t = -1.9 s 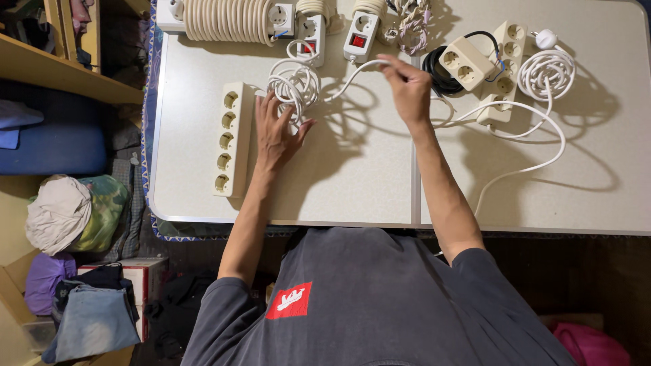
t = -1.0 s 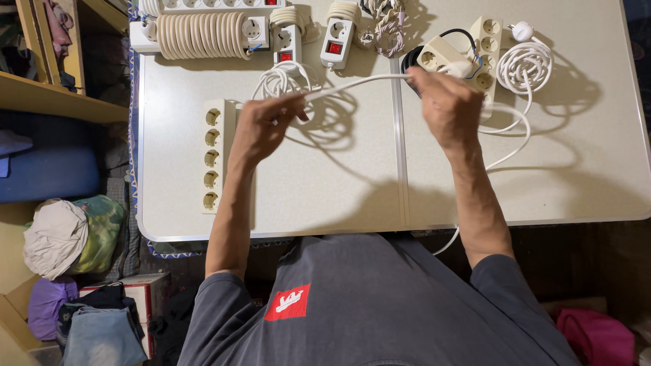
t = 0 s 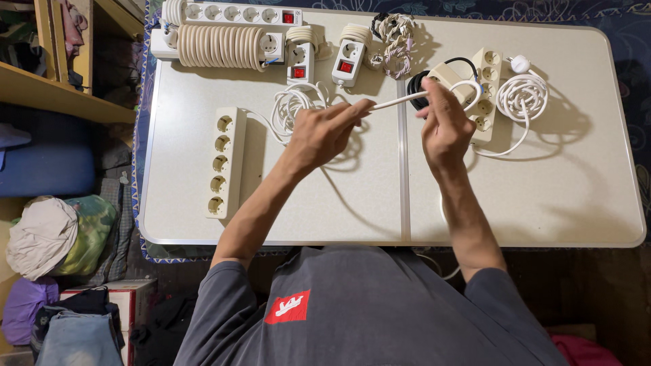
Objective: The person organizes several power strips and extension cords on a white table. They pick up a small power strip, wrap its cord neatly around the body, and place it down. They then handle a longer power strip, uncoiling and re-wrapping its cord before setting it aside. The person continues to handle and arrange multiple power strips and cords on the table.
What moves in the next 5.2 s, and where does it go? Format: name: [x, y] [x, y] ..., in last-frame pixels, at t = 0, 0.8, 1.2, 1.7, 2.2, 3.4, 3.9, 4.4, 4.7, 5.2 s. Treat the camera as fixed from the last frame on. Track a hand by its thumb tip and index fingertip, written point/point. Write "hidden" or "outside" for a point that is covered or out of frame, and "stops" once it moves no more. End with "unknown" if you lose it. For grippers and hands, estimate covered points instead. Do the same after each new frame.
long white power cord: [376, 106] [381, 107] [297, 111] [373, 86] [370, 86] [353, 106] [355, 93] [365, 97] [367, 106] [362, 129]
left hand: [355, 117]/[369, 101] [356, 116]/[365, 104] [402, 117]/[389, 46] [359, 91]/[367, 82] [348, 89]/[356, 81] [344, 107]/[348, 106] [339, 111]/[348, 117] [345, 113]/[357, 117] [357, 121]/[363, 114] [346, 145]/[352, 142]
right hand: [428, 98]/[425, 79] [465, 97]/[463, 87] [439, 106]/[438, 94] [405, 122]/[409, 122] [411, 127]/[410, 121] [367, 126]/[363, 124] [408, 88]/[408, 73] [423, 76]/[422, 67] [383, 107]/[376, 88] [418, 95]/[415, 72]

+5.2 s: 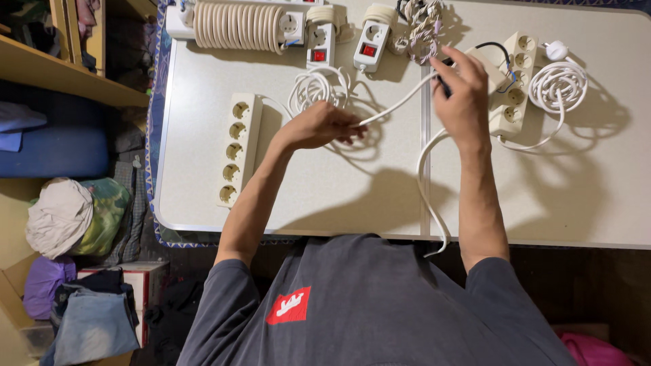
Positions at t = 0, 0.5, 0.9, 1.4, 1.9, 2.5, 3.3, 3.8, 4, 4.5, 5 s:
long white power cord: [374, 118] [373, 112] [325, 84] [317, 79] [301, 85] [320, 92] [319, 105] [339, 108] [339, 106] [341, 108] [334, 99]
left hand: [358, 134]/[363, 131] [350, 118]/[360, 108] [326, 111]/[343, 88] [319, 103]/[308, 71] [288, 90]/[274, 61] [310, 108]/[305, 91] [297, 75]/[311, 83] [331, 111]/[338, 106] [334, 110]/[341, 113] [328, 114]/[338, 107] [314, 97]/[320, 92]
right hand: [434, 82]/[434, 57] [403, 117]/[407, 117] [344, 136]/[351, 129] [348, 109]/[347, 102] [381, 83]/[376, 82] [434, 63]/[426, 56] [387, 101]/[389, 85] [347, 121]/[345, 101] [380, 104]/[379, 94] [410, 102]/[407, 92] [388, 142]/[386, 127]

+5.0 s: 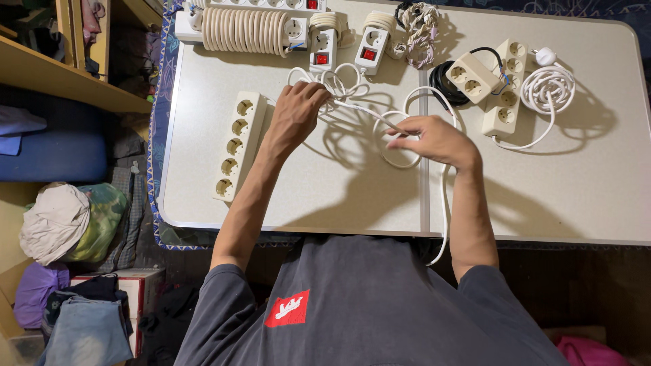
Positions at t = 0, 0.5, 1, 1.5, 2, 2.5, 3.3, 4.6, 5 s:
long white power cord: [341, 102] [342, 98] [342, 93] [326, 95] [318, 83] [306, 85] [318, 94] [311, 87] [305, 75]
cream five-socket power strip: [238, 146] [238, 146] [238, 146] [238, 146] [238, 146] [238, 146] [234, 143] [262, 145] [288, 146]
left hand: [321, 100]/[326, 96] [335, 107]/[327, 100] [338, 107]/[333, 100] [301, 106]/[315, 97] [317, 117]/[320, 104] [299, 99]/[294, 88] [291, 86]/[290, 71] [289, 130]/[279, 110] [282, 111]/[280, 99]
right hand: [392, 143]/[391, 129] [352, 161]/[351, 127] [358, 134]/[339, 114] [377, 126]/[362, 114] [381, 125]/[368, 102] [367, 139]/[362, 134] [353, 119]/[344, 116] [346, 104]/[335, 104] [339, 100]/[329, 86]

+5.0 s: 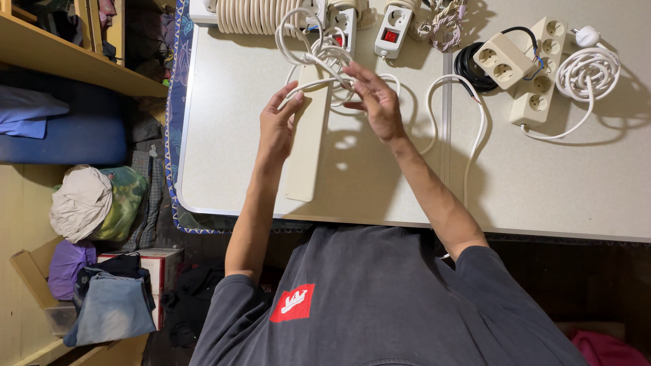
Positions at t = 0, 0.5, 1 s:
long white power cord: [323, 59] [295, 57] [301, 75]
cream five-socket power strip: [308, 132] [324, 110] [328, 104]
left hand: [299, 96]/[297, 84] [300, 88]/[297, 84] [307, 85]/[310, 74]
right hand: [359, 85]/[349, 70] [314, 140]/[347, 68] [334, 186]/[324, 114]

